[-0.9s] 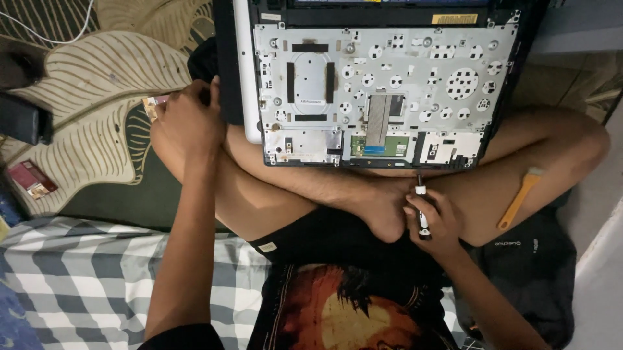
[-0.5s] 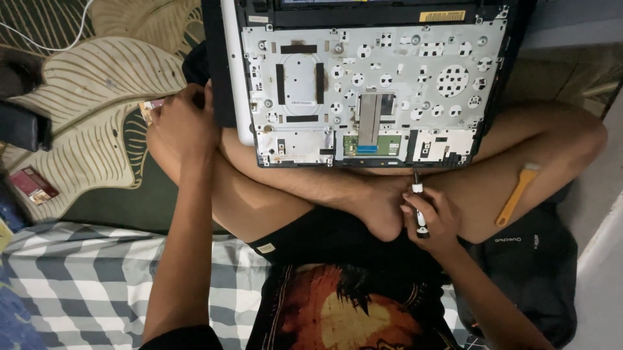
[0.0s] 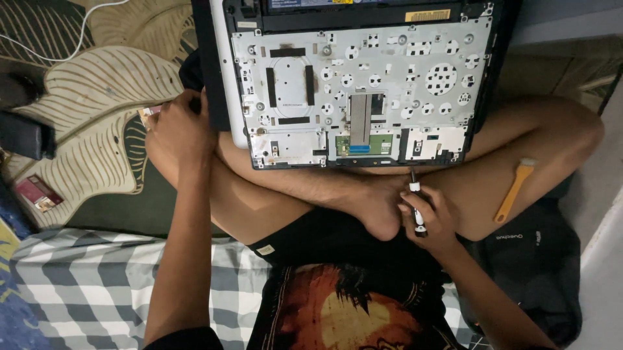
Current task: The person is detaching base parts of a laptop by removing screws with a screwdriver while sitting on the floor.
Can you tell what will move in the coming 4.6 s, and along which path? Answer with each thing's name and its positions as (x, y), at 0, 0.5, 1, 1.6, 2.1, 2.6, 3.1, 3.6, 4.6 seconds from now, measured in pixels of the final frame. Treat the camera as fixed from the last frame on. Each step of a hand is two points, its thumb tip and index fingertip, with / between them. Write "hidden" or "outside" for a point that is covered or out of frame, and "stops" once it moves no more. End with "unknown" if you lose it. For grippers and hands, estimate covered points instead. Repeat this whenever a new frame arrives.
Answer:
black and white screwdriver: (417, 205) (417, 206) (416, 206) (417, 212) outside outside (571, 207) (440, 224) (422, 267)
left hand: (206, 92)/(200, 99) (206, 93)/(200, 102) (201, 99)/(203, 104) (199, 107)/(204, 103) (205, 108)/(201, 109) (205, 109)/(204, 112) (205, 109)/(202, 109) (230, 197)/(244, 196) (345, 245)/(348, 243)
right hand: (403, 203)/(403, 194) (403, 204)/(403, 196) (404, 206)/(401, 195) (401, 211)/(400, 199) outside outside outside (452, 219)/(431, 212) (423, 274)/(407, 251)

